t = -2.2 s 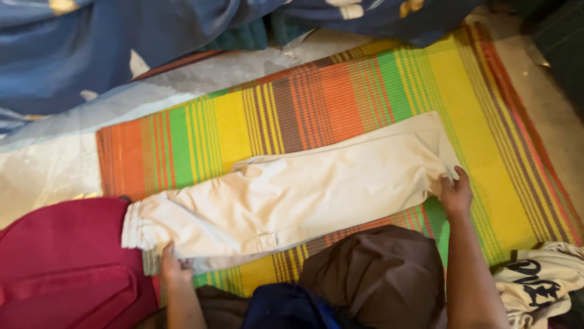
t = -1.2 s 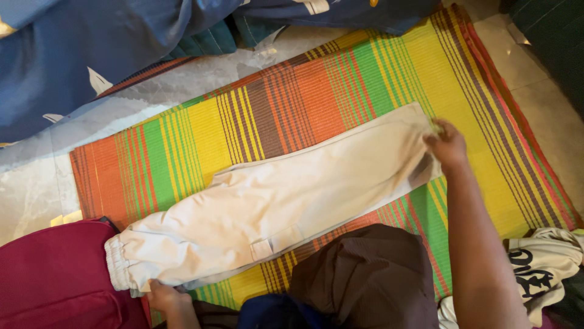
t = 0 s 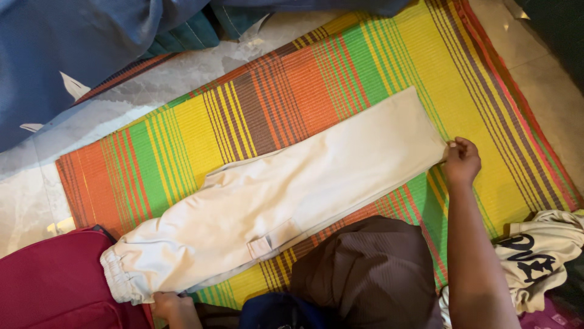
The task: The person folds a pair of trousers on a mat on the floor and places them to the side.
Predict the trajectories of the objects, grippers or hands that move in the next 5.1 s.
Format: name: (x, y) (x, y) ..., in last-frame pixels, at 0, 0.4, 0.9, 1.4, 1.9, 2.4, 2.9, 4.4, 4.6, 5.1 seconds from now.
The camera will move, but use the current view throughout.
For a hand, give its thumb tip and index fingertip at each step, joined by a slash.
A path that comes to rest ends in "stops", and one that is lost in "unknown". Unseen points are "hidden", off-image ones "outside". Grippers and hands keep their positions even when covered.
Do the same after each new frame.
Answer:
left hand: (158, 291)/(156, 287) (158, 291)/(155, 287) (156, 289)/(161, 288) (249, 255)/(249, 247) (281, 236)/(284, 231) (297, 246)/(301, 235) (292, 243)/(297, 232) (311, 234)/(308, 228) (318, 237)/(311, 232) (317, 240)/(314, 234)
right hand: (452, 143)/(456, 139) (437, 154)/(458, 147) (431, 164)/(447, 162) (381, 194)/(381, 185) (370, 202)/(367, 198) (370, 201)/(363, 198) (365, 208)/(362, 202) (316, 205)/(308, 203) (320, 203)/(313, 203) (325, 184)/(309, 174)

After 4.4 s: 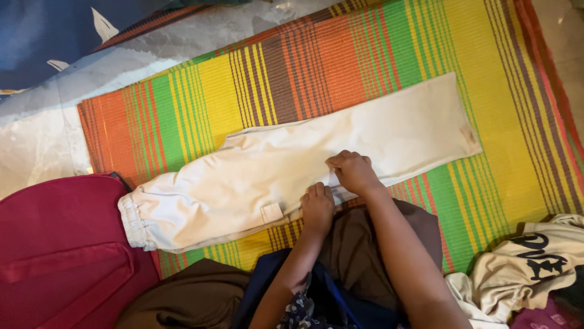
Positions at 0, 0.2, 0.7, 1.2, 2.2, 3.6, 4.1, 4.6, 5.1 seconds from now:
left hand: (328, 197)/(326, 191) (335, 201)/(329, 194) (333, 204)/(331, 198) (336, 204)/(334, 199) (341, 204)/(357, 194) (339, 205)/(360, 190) (342, 208)/(345, 197) (267, 163)/(260, 144) (228, 143)/(224, 140)
right hand: (338, 168)/(330, 166) (341, 167)/(334, 166) (348, 150)/(334, 138) (384, 146)/(373, 129) (396, 119)/(416, 107) (376, 109)/(400, 91) (316, 141)/(333, 118) (323, 148)/(338, 128) (321, 151)/(339, 130)

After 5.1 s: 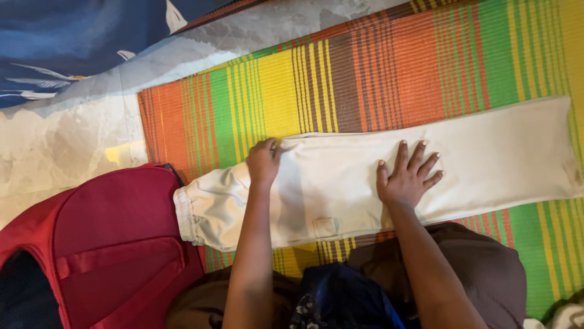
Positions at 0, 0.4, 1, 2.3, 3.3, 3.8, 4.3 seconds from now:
cream trousers: (363, 181) (365, 179) (373, 181) (371, 177) (482, 180) (468, 181) (461, 193)
left hand: (279, 143)/(274, 139) (270, 140)/(275, 130) (237, 197)/(222, 179) (238, 221)/(225, 219) (283, 187)/(272, 192) (265, 191)/(264, 193) (276, 190)/(276, 183)
right hand: (382, 164)/(405, 142) (382, 163)/(405, 142) (390, 162)/(415, 140) (580, 180)/outside (567, 245)/outside (336, 250)/(340, 224) (338, 244)/(348, 212)

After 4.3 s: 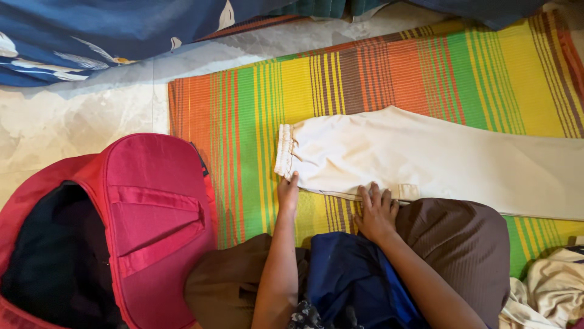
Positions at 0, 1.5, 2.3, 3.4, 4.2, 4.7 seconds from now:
cream trousers: (449, 164) (405, 165) (401, 167) (400, 170) (404, 171) (402, 176)
left hand: (298, 173)/(295, 170) (332, 185)/(323, 164) (332, 139)/(329, 133) (349, 142)/(350, 124) (344, 134)/(340, 125) (342, 132)/(342, 126)
right hand: (353, 215)/(362, 186) (345, 192)/(353, 169) stops

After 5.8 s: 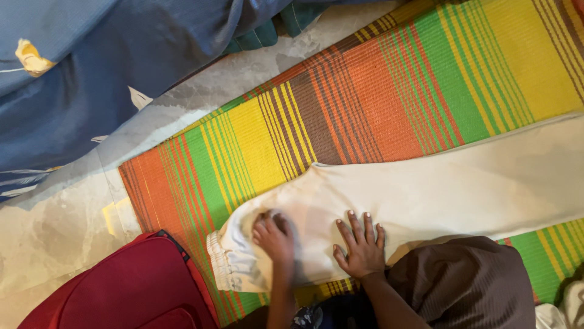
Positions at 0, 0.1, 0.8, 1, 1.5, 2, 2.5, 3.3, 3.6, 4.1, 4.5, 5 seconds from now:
left hand: (283, 218)/(271, 209) (300, 218)/(288, 209) (312, 213)/(294, 198) (343, 210)/(338, 190) (287, 186)/(275, 172) (341, 198)/(338, 181) (286, 189)/(275, 173) (258, 201)/(248, 186) (241, 210)/(228, 201) (258, 222)/(235, 215) (285, 270)/(275, 253) (232, 265)/(216, 261)

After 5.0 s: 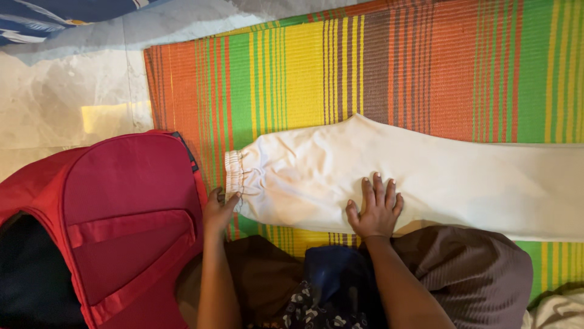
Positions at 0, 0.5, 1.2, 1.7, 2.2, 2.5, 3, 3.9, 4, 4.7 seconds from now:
left hand: (237, 195)/(220, 187) (240, 187)/(229, 188) (240, 187)/(239, 176) (239, 184)/(225, 170) (291, 214)/(286, 213) (275, 203)/(279, 209) (263, 203)/(265, 199) (271, 202)/(271, 203) (272, 203)/(272, 202) (270, 207)/(267, 204)
right hand: (352, 201)/(366, 179) (351, 201)/(365, 179) (352, 200)/(368, 177) (355, 203)/(371, 181) (355, 220)/(359, 202) (350, 231)/(348, 223) (348, 232)/(347, 223) (351, 228)/(347, 225) (352, 228)/(346, 227) (351, 224)/(347, 221)

